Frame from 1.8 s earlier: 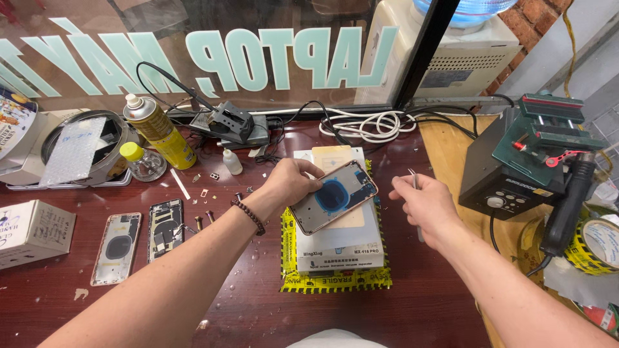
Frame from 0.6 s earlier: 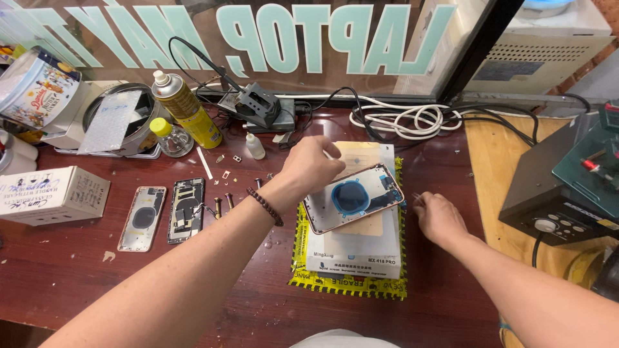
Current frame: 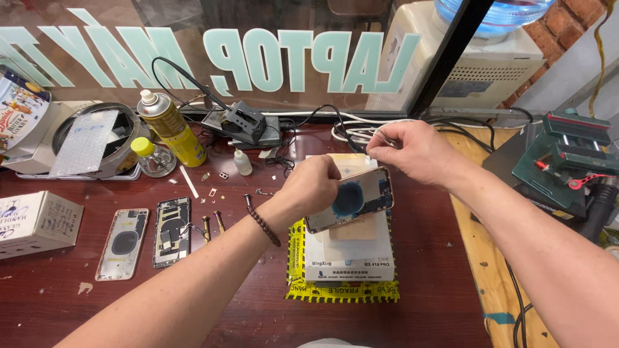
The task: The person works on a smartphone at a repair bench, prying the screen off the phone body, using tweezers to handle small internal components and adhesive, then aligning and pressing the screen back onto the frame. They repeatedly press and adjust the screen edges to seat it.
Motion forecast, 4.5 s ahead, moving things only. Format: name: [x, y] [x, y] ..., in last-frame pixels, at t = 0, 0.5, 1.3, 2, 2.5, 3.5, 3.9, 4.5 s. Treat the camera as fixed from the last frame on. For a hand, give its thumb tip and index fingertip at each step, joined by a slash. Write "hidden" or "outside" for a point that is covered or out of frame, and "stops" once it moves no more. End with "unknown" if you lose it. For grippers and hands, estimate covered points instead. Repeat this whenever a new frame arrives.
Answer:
phone back housing with blue film: [350, 198] [355, 192] [362, 191] [360, 196] [361, 195] [363, 187] [368, 176] [368, 177]
metal tweezers: hidden hidden hidden hidden hidden [440, 181] [401, 210] [411, 190]
left hand: [332, 182]/[334, 180] [332, 183]/[331, 177] [342, 174]/[347, 171] [349, 177]/[350, 173] [345, 173]/[355, 169] [339, 176]/[353, 168] [348, 165]/[358, 160] [347, 170]/[358, 164]
right hand: [371, 153]/[372, 155] [365, 168]/[364, 166] [364, 171]/[363, 165] [375, 182]/[366, 171] [371, 174]/[365, 165] [424, 190]/[425, 186] [397, 219]/[398, 211] [405, 197]/[405, 195]

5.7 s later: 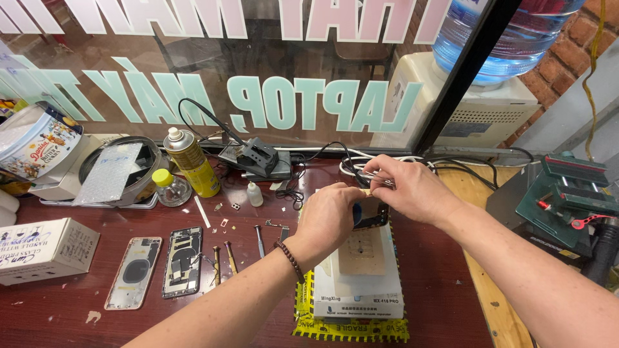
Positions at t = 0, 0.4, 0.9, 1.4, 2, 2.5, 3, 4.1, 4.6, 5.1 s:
phone back housing with blue film: [368, 213] [370, 212] [360, 210] [369, 226] [365, 233] [365, 238] stops
metal tweezers: [375, 179] [375, 179] [413, 171] [405, 198] [399, 204] [396, 207] [392, 212] stops
left hand: [348, 204]/[363, 196] [350, 204]/[365, 196] [347, 192]/[359, 181] [354, 211]/[357, 193] [349, 222]/[345, 206] [344, 232]/[341, 216] [341, 230]/[340, 216] [348, 232]/[346, 216] stops
right hand: [376, 188]/[370, 170] [373, 191]/[366, 169] [401, 175]/[404, 164] [389, 207]/[392, 184] [382, 208]/[385, 201] [379, 212]/[381, 203] [379, 216]/[381, 208] stops

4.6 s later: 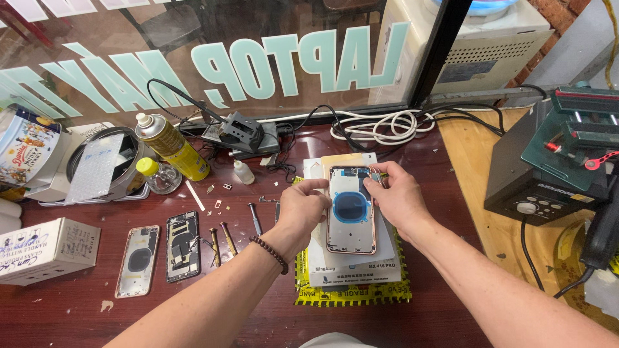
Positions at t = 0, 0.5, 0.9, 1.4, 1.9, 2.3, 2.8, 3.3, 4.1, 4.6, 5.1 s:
phone back housing with blue film: [351, 209] [352, 210] [351, 209] [351, 209] [339, 213] stops
phone back housing with black coil: [138, 261] [138, 261] [138, 261] [138, 261] [138, 261] [135, 242] [146, 256] [202, 200] [243, 140] [240, 156] [244, 155]
metal tweezers: [379, 179] [380, 179] [379, 177] [380, 176] [340, 151] [252, 182] [241, 179] [241, 161] [318, 166] [286, 143] [275, 162]
left hand: [329, 200]/[329, 185] [330, 204]/[324, 187] [327, 200]/[327, 191] [329, 197]/[322, 183] [206, 222]/[205, 218] [142, 253]/[136, 250] [120, 256]/[114, 260] [171, 187]/[172, 186] [213, 131]/[231, 116] [206, 121]/[242, 137] [208, 118]/[240, 146]
right hand: [365, 182]/[367, 172] [366, 183]/[368, 174] [365, 182]/[367, 172] [365, 181]/[371, 171] [328, 159]/[329, 160] [244, 195]/[243, 191] [233, 192]/[232, 187] [234, 134]/[229, 161] [306, 134]/[298, 148] [286, 147]/[283, 145] [276, 168]/[276, 162]

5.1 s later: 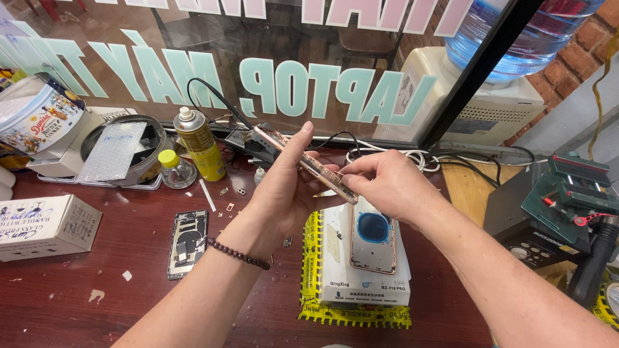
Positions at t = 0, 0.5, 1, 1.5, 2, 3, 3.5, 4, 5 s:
right hand: [345, 180]/[340, 175] [350, 184]/[341, 174] [353, 178]/[346, 174] [350, 180]/[343, 175] [351, 181]/[345, 175] [350, 181]/[343, 176] [349, 181]/[342, 175] [352, 180]/[345, 172] [359, 182]/[349, 175]

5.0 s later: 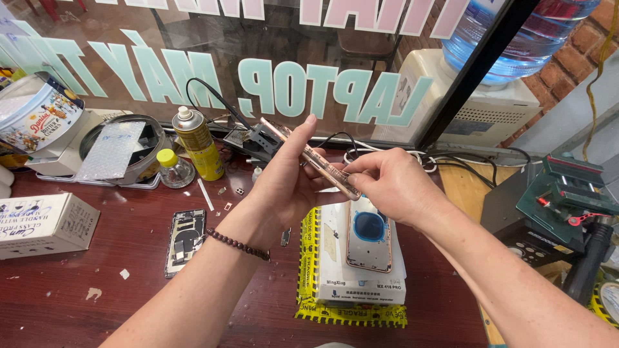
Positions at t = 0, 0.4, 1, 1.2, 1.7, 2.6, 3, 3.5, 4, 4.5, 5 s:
phone back housing with black coil: [310, 159] [310, 157] [314, 157] [314, 158] [313, 158] [324, 167] [314, 163] stops
left hand: [307, 120]/[318, 155] [307, 117]/[317, 154] [313, 115]/[320, 155] [313, 118]/[317, 158] [314, 120]/[326, 155] [321, 127]/[336, 166] [302, 122]/[323, 162] [305, 120]/[321, 162] [304, 118]/[323, 162] [305, 117]/[330, 160] [307, 116]/[334, 161]

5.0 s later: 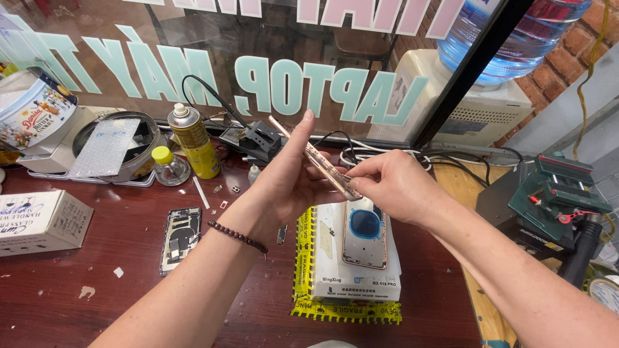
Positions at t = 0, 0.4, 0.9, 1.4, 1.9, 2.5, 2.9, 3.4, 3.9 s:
phone back housing with black coil: [313, 158] [314, 156] [321, 155] [319, 155] [317, 156] [316, 156] [318, 158] [329, 161] [310, 164]
metal tweezers: [348, 177] [354, 171] [352, 168] [355, 167] [354, 171] [353, 174] [354, 176] [361, 161] [375, 185]
left hand: [304, 113]/[331, 157] [304, 112]/[330, 153] [316, 113]/[333, 151] [313, 113]/[326, 153] [309, 112]/[326, 151] [307, 114]/[332, 155] [306, 113]/[334, 156] [327, 123]/[338, 149] [295, 125]/[319, 148]
right hand: [355, 185]/[345, 177] [358, 179]/[350, 175] [353, 173]/[348, 171] [358, 174]/[350, 171] [355, 179]/[345, 173] [357, 179]/[350, 174] [357, 180]/[353, 176] [368, 164]/[367, 166] [363, 168]/[358, 171]

